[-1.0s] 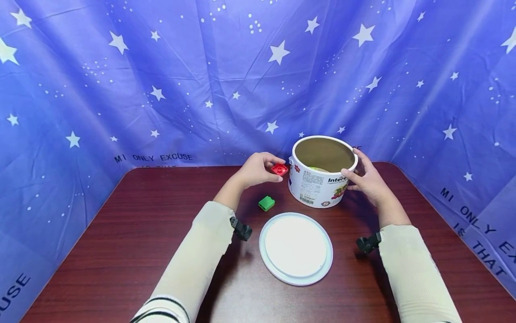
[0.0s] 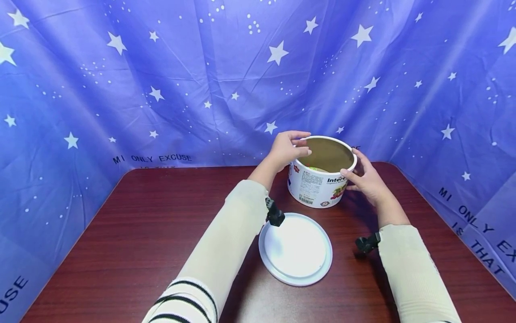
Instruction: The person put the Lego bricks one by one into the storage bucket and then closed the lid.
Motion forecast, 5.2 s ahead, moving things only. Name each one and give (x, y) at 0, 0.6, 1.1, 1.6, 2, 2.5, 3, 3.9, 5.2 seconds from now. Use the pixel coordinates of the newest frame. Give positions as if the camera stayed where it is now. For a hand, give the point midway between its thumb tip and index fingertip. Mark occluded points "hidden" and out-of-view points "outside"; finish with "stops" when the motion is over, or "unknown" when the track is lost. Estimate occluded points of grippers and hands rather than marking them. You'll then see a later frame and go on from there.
green Lego brick: (265, 204) (265, 204) (265, 204) (265, 204) (265, 204) (265, 204) (265, 203) (266, 202) (278, 179)
left hand: (315, 143) (307, 155) (293, 165) (285, 177) (279, 183) (270, 194) (272, 202) (274, 204) (287, 181)

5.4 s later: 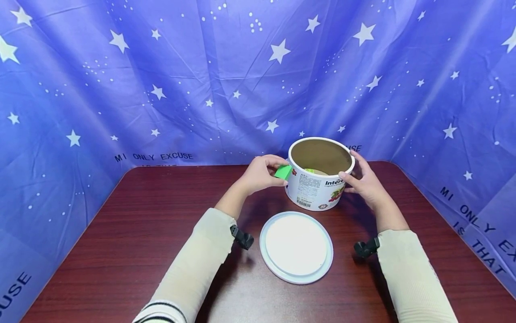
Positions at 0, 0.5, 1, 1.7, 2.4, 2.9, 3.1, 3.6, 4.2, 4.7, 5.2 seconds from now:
green Lego brick: (283, 172) (293, 156) (302, 149) hidden hidden hidden hidden hidden hidden hidden hidden
left hand: (292, 174) (301, 157) (311, 149) (312, 148) (299, 157) (282, 172) (276, 177) (265, 192) (261, 217) (260, 231) (261, 234)
right hand: (351, 161) (351, 161) (351, 161) (351, 161) (351, 161) (353, 164) (353, 170) (352, 188) (342, 215) (336, 228) (335, 236)

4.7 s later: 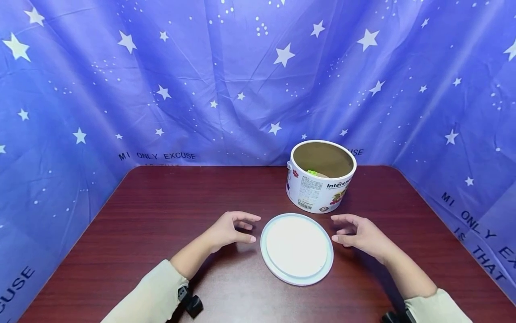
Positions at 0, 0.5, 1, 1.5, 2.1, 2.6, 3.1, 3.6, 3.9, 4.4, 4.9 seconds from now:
round white bucket lid: (297, 249) (297, 249) (296, 250) (297, 247) (292, 232) (292, 224) (303, 208) (316, 194) (321, 187) (330, 164) (332, 154)
left hand: (262, 231) (263, 234) (267, 240) (269, 234) (263, 218) (262, 209) (271, 192) (280, 177) (281, 174) (286, 162) (295, 152)
right hand: (338, 230) (336, 238) (330, 243) (330, 239) (328, 227) (330, 221) (344, 206) (360, 199) (366, 193) (374, 180) (375, 164)

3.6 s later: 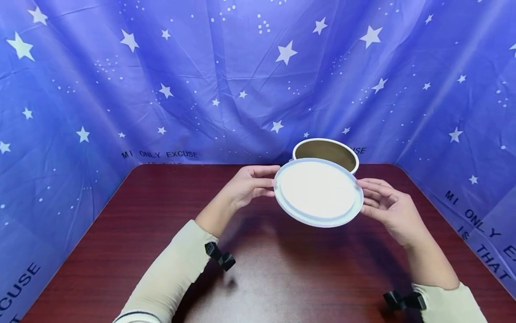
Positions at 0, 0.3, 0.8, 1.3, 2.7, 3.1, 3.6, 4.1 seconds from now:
round white bucket lid: (318, 192) (323, 185) (332, 163) (334, 152) (327, 157) (327, 157) (326, 158) hidden
left hand: (282, 176) (283, 173) (288, 161) (297, 150) (303, 159) (305, 159) (307, 157) unknown
right hand: (362, 197) (368, 191) (377, 178) (378, 162) (361, 159) (358, 163) (355, 164) unknown

